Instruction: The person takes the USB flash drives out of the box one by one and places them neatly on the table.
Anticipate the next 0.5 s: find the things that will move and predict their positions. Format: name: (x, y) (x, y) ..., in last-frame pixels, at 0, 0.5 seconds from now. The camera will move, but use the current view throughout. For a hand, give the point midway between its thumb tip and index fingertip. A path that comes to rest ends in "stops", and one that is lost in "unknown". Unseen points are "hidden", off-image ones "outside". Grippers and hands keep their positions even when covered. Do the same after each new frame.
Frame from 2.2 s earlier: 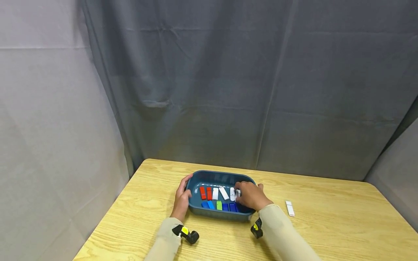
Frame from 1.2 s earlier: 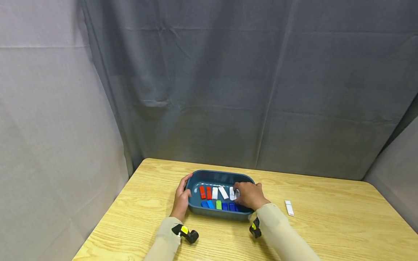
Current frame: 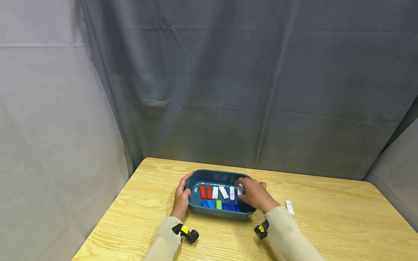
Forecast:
white USB flash drive: (240, 190) (249, 187)
right hand: (242, 188) (251, 185)

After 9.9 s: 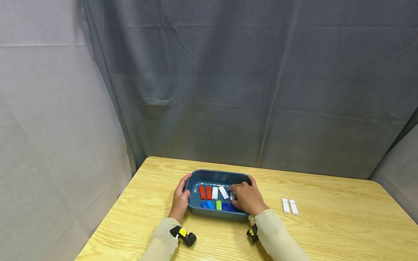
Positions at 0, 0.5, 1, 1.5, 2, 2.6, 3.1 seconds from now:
white USB flash drive: (233, 195) (233, 194) (233, 193) (234, 190) (233, 188) (239, 181) (256, 179)
right hand: (236, 194) (237, 193) (237, 191) (236, 189) (236, 187) (242, 180) (259, 177)

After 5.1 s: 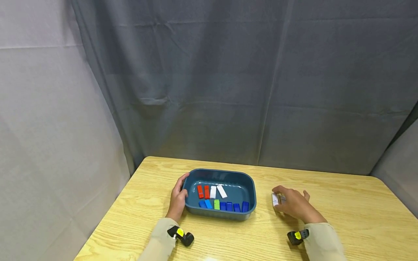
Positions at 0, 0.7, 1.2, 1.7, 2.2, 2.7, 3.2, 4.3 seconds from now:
right hand: (278, 197) (279, 199) (279, 199) (279, 199) (279, 199) (279, 200) (279, 200) (271, 185)

